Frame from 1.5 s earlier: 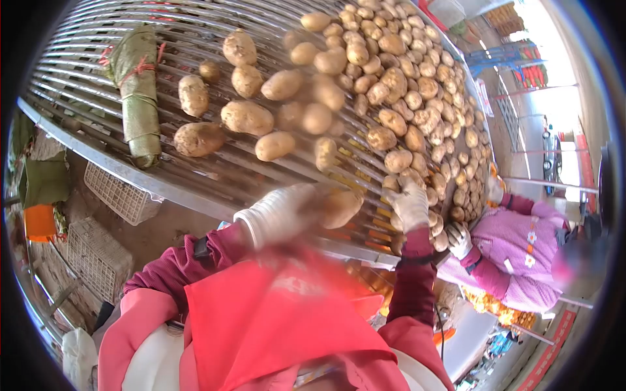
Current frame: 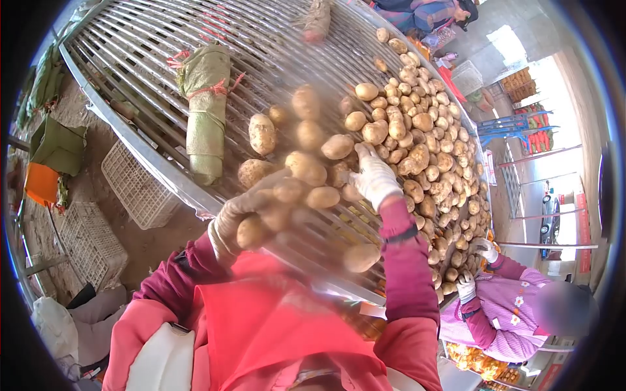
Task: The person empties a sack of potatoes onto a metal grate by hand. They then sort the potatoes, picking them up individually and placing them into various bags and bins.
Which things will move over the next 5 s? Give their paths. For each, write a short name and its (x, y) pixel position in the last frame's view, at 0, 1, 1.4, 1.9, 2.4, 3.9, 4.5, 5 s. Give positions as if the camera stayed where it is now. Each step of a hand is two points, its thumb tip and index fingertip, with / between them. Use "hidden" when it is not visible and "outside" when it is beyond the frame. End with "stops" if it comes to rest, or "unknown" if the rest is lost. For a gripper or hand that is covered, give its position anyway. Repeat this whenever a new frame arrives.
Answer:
large brown potato: (256, 173) (256, 173) (256, 173) (256, 173) hidden hidden (261, 133) (309, 215)
handful of potatoes: (264, 223) (254, 226) (257, 228) (258, 230) (336, 280) hidden hidden hidden
left hand: (266, 189)/(293, 170) (257, 189)/(284, 177) (258, 191)/(282, 187) (265, 194)/(286, 190) (360, 265)/(371, 245) unknown
right hand: (348, 174)/(359, 144) (300, 131)/(294, 116) (284, 116)/(277, 102) (355, 196)/(357, 182) (374, 291)/(376, 272) unknown

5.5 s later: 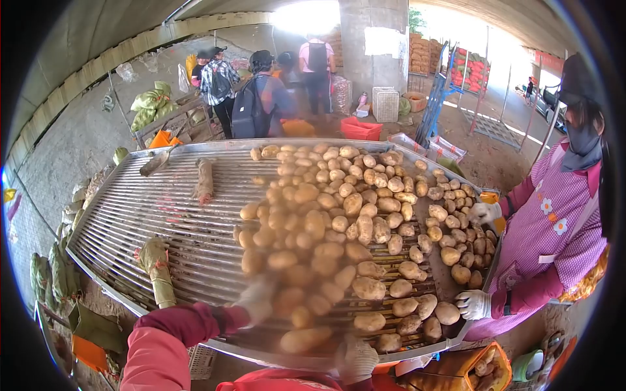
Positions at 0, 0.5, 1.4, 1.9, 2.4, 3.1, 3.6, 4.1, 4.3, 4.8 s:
left hand: (271, 304)/(276, 281) (342, 306)/(348, 287) (314, 304)/(326, 282) (281, 257)/(292, 239) (280, 255)/(292, 231) (286, 254)/(298, 246) (282, 259)/(295, 251) (288, 270)/(302, 263) (296, 270)/(304, 266) (285, 281)/(297, 276)
right hand: (342, 346)/(348, 338) (343, 344)/(348, 346) (369, 334)/(369, 326) (371, 333)/(369, 328) (371, 333)/(370, 328) stops

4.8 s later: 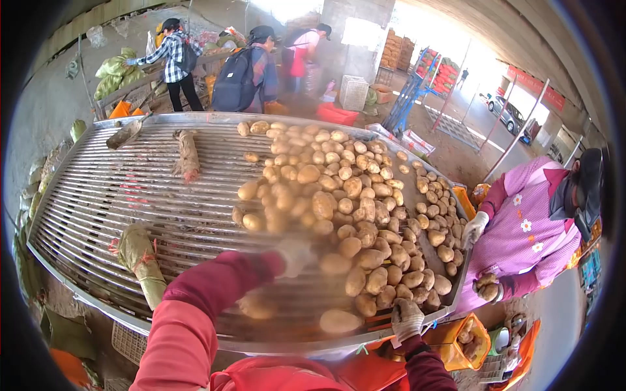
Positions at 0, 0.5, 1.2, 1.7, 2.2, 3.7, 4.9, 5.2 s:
left hand: (303, 265)/(313, 259) (380, 349)/(397, 337) (327, 327)/(342, 311) (318, 346)/(319, 327) (309, 349)/(309, 330) (304, 240)/(298, 210) (321, 205)/(316, 195) (322, 206)/(325, 194)
right hand: (397, 307)/(397, 302) (409, 334)/(390, 321) outside (365, 298)/(365, 280) (407, 260)/(407, 251) (381, 318)/(380, 306) (379, 317)/(381, 315) (377, 318)/(381, 316)

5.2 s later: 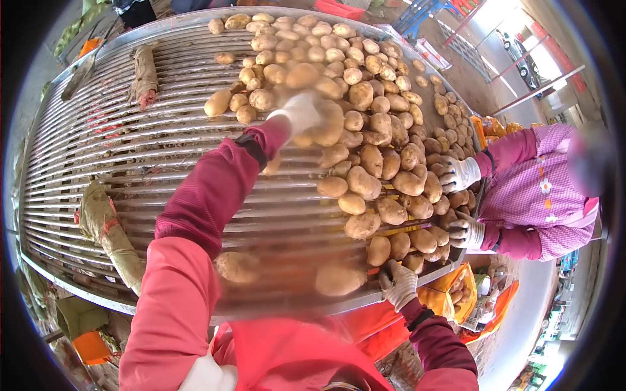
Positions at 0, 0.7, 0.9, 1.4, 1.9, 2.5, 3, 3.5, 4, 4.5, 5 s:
large oblong potato: (340, 280) (340, 280) (340, 280) (340, 280) (340, 280) (340, 280) (340, 280) (340, 280) (340, 280) (334, 279) (363, 249)
blemished round potato: hidden hidden hidden hidden (273, 196) (197, 253) (293, 317) (404, 374) hidden hidden hidden
left hand: (321, 121)/(325, 103) (341, 174)/(358, 159) (344, 176)/(360, 159) (331, 179)/(335, 172) (285, 190)/(290, 179) (184, 227)/(207, 223) (288, 300)/(304, 297) (414, 364)/(411, 364) (363, 347)/(365, 346) (217, 297)/(221, 294) (227, 295)/(223, 281)
right hand: (381, 274)/(386, 270) (382, 272)/(386, 270) (383, 272)/(387, 271) (386, 272)/(386, 271) (383, 270)/(387, 268) (385, 270)/(385, 268) (393, 267)/(397, 261) (315, 345)/(315, 340) (344, 352)/(345, 349) (339, 296)/(348, 270) (361, 269)/(382, 244)

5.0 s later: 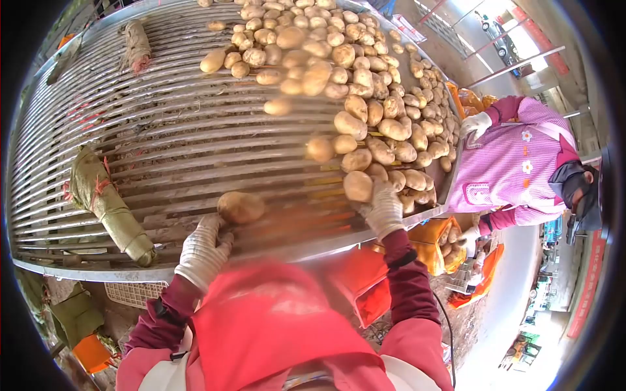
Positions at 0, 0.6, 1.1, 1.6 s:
large oblong potato: (358, 186) (346, 119) hidden hidden
left hand: (230, 237)/(224, 224) (229, 241)/(223, 224) (225, 238)/(217, 225) (220, 234)/(213, 230)
right hand: (357, 205)/(374, 179) (311, 162)/(311, 142) (340, 129)/(341, 121) (284, 94)/(285, 81)

